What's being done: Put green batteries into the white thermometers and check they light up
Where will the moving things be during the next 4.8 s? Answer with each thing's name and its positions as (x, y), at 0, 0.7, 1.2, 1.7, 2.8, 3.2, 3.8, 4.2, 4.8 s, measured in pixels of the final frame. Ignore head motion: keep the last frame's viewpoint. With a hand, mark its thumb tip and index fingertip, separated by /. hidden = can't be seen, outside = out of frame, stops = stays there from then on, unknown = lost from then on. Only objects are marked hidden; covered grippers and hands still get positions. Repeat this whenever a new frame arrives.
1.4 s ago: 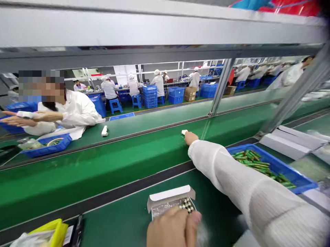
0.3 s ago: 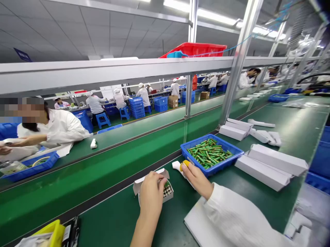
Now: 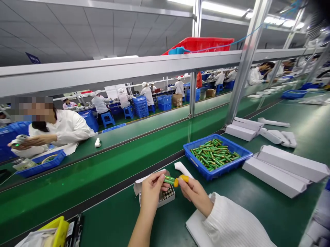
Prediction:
small cream-handled blade: hidden hidden (189, 174) (214, 167) (201, 168) (193, 175) (180, 185) (182, 181) (191, 177)
pair of green batteries: (169, 180) (173, 179) (178, 184) (199, 164) hidden hidden hidden hidden hidden
pair of green batteries: hidden hidden hidden hidden (163, 186) (170, 179) (176, 181) (174, 181) (180, 186)
left hand: (166, 173)/(166, 172) (173, 180)/(169, 176) (177, 188)/(176, 184) (161, 180)/(162, 180) (162, 184)/(165, 187) (166, 174)/(166, 171) (178, 184)/(171, 181) (178, 186)/(172, 184) (183, 188)/(185, 186)
right hand: (178, 180)/(180, 191) (176, 186)/(178, 197) (187, 171)/(186, 177) (201, 164)/(200, 164) (198, 169)/(192, 169) (178, 188)/(183, 202) (178, 186)/(180, 198) (181, 181)/(185, 193) (183, 182)/(181, 184)

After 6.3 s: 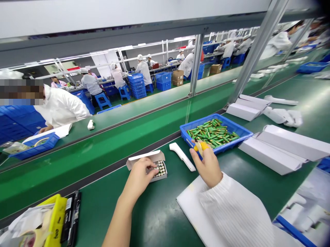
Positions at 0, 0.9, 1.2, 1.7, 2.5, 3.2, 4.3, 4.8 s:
small cream-handled blade: (200, 148) (172, 170) (174, 170) (186, 158) (200, 146) (185, 159) hidden (185, 159)
pair of green batteries: (156, 168) (167, 160) (170, 165) (171, 170) hidden hidden hidden hidden
pair of green batteries: hidden hidden hidden hidden hidden (161, 166) (174, 186) (174, 170)
left hand: (157, 168)/(158, 168) (167, 166)/(164, 159) (171, 174)/(167, 168) (170, 172)/(176, 169) (155, 169)/(158, 167) (162, 166)/(161, 164) (172, 181)/(171, 178) (173, 172)/(179, 170)
right hand: (192, 150)/(193, 149) (172, 169)/(175, 179) (175, 166)/(178, 175) (175, 163)/(175, 166) (193, 149)/(194, 143) (180, 160)/(182, 168) (194, 148)/(195, 160) (177, 165)/(175, 167)

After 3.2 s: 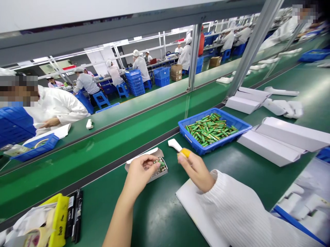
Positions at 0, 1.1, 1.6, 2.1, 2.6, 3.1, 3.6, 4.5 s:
small cream-handled blade: (183, 154) hidden (183, 155) (212, 138) (203, 141) (200, 143) (200, 144) (196, 145)
pair of green batteries: (160, 163) (172, 181) (172, 166) (201, 136) hidden hidden hidden hidden
left hand: (160, 163)/(159, 160) (171, 177)/(170, 174) (171, 168)/(177, 166) (154, 164)/(157, 162) (158, 163)/(163, 161) (156, 163)/(158, 160) (157, 162)/(159, 160) (160, 163)/(158, 160)
right hand: (178, 156)/(180, 163) (191, 144)/(193, 156) (175, 161)/(173, 163) (195, 141)/(199, 140) (194, 144)/(202, 148) (192, 144)/(202, 151) (191, 145)/(200, 151) (188, 146)/(192, 149)

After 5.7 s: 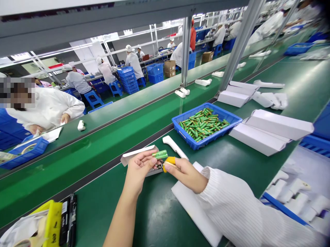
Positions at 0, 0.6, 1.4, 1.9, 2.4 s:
small cream-handled blade: (167, 164) (167, 161) (178, 152) (200, 136) (173, 150)
pair of green batteries: (160, 155) (163, 157) (169, 163) (193, 131) hidden
left hand: (159, 158)/(158, 151) (164, 162)/(159, 158) (161, 160)/(162, 160) (147, 161)/(150, 158) (144, 157)/(147, 161)
right hand: (165, 165)/(167, 173) (166, 161)/(168, 171) (169, 157)/(171, 157) (192, 137)/(193, 131) (173, 155)/(173, 158)

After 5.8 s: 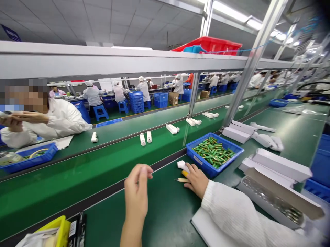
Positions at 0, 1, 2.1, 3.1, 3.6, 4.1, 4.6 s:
small cream-handled blade: (182, 180) outside hidden hidden hidden hidden hidden
white thermometer: (143, 139) (143, 139) (141, 163) hidden hidden (184, 172) (184, 172)
white thermometer: (149, 137) (149, 137) (152, 162) hidden hidden (190, 171) (190, 171)
white thermometer: (171, 129) (171, 129) (171, 129) (145, 140) (143, 150) (173, 184) (173, 180)
white thermometer: (175, 128) (175, 128) (175, 128) (149, 138) (144, 144) (174, 173) (178, 174)
white thermometer: (191, 122) (191, 122) (191, 122) (191, 122) (191, 122) (191, 122) (159, 135)
white thermometer: (196, 121) (196, 121) (196, 121) (196, 121) (196, 121) (196, 121) (164, 133)
left hand: (145, 167)/(152, 174) (183, 184)/(184, 184) (132, 168)/(137, 165) (151, 167)/(157, 169) (143, 165)/(147, 165) (167, 177)/(164, 170) (159, 172)/(157, 168)
right hand: (187, 181)/(185, 176) outside (151, 175)/(146, 172) (142, 148)/(147, 141) (146, 155)/(146, 148) (179, 204)/(179, 190) (156, 140)/(160, 135)

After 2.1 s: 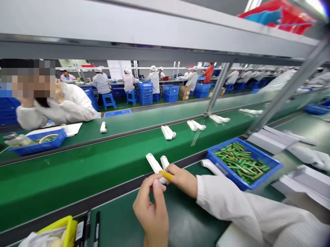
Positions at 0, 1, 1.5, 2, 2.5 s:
white thermometer: (155, 165) hidden hidden (209, 184) (209, 184)
white thermometer: (166, 164) hidden hidden (214, 183) (214, 183)
white thermometer: (166, 132) (156, 136) (156, 148) (195, 196) (196, 193)
white thermometer: (171, 132) (160, 134) (157, 141) (196, 182) (201, 186)
white thermometer: (192, 126) (192, 126) (192, 126) (192, 126) (175, 129)
white thermometer: (199, 125) (199, 125) (199, 125) (199, 125) (181, 128)
left hand: (155, 180)/(160, 176) (172, 176)/(179, 179) (163, 172)/(166, 172) (188, 188)/(182, 177) (179, 181)/(174, 173)
right hand: (167, 181)/(160, 177) (154, 146)/(159, 138) (161, 156)/(160, 147) (200, 221)/(200, 203) (170, 139)/(176, 134)

